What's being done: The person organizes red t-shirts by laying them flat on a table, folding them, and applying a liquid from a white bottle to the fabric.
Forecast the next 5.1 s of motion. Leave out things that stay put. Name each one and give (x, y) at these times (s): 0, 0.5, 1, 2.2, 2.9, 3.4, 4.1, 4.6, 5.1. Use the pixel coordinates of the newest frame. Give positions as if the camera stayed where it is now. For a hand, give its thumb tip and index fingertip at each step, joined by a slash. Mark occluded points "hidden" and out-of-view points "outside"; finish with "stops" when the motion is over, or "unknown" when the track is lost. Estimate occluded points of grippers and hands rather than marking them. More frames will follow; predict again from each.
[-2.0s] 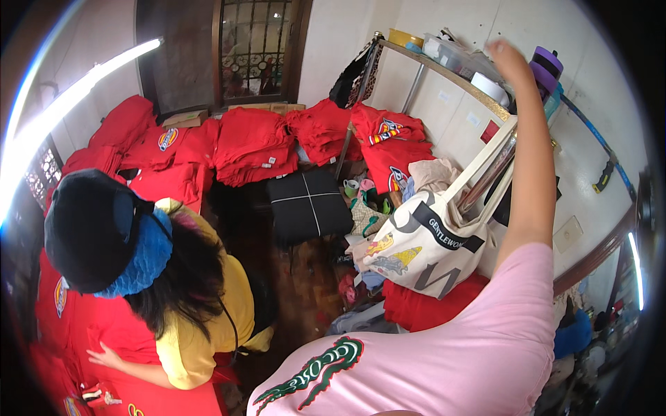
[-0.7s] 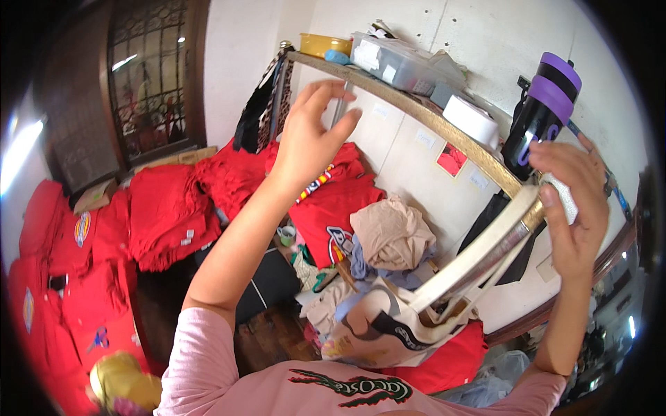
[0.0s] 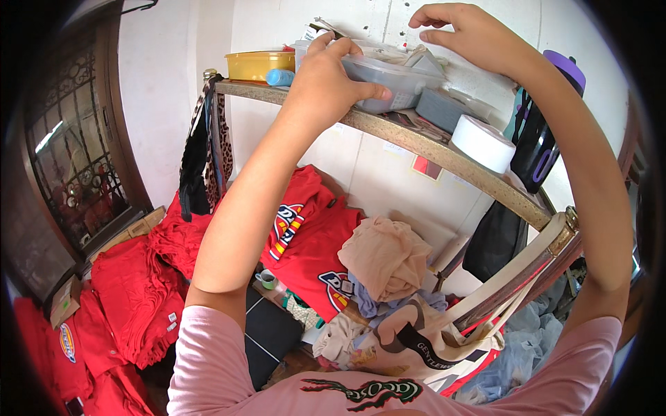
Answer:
clear plastic container: (381, 79) (371, 69) (370, 62) (367, 70) (367, 69) (364, 69) (370, 70) (367, 71) hidden
small white bottle: hidden hidden hidden (415, 32) (416, 41) (400, 37) (379, 32) hidden hidden
left hand: (381, 96)/(352, 56) (389, 107)/(362, 64) (387, 105)/(364, 62) (386, 102)/(358, 62) (385, 99)/(354, 58) (386, 101)/(356, 59) (389, 100)/(360, 56) (394, 94)/(360, 48) (551, 326)/(552, 258)
right hand: (435, 51)/(419, 20) (426, 54)/(426, 61) (393, 2)/(390, 0) (434, 34)/(415, 19) (427, 32)/(419, 27) (390, 36)/(385, 33) (384, 39)/(372, 29) outside unknown

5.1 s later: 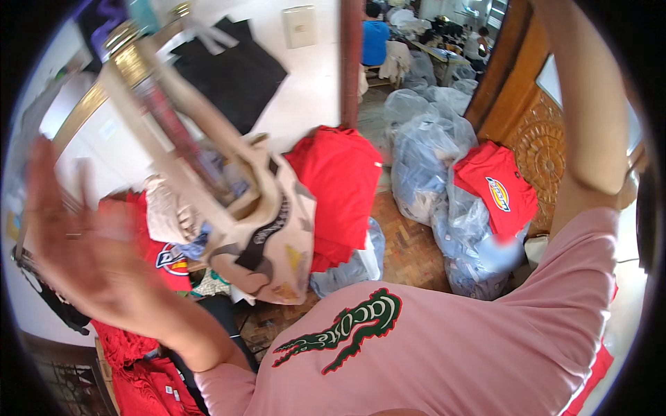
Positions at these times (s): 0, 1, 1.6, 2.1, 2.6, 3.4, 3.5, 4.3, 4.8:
small white bottle: hidden (526, 280) (547, 304) (522, 351) (507, 373) (521, 364) (521, 364) (536, 337) (547, 326)
left hand: (99, 196)/(36, 170) (520, 291)/(521, 288) (549, 294)/(545, 306) (543, 298)/(541, 300) (544, 311)/(545, 311) (548, 301)/(552, 305) stops

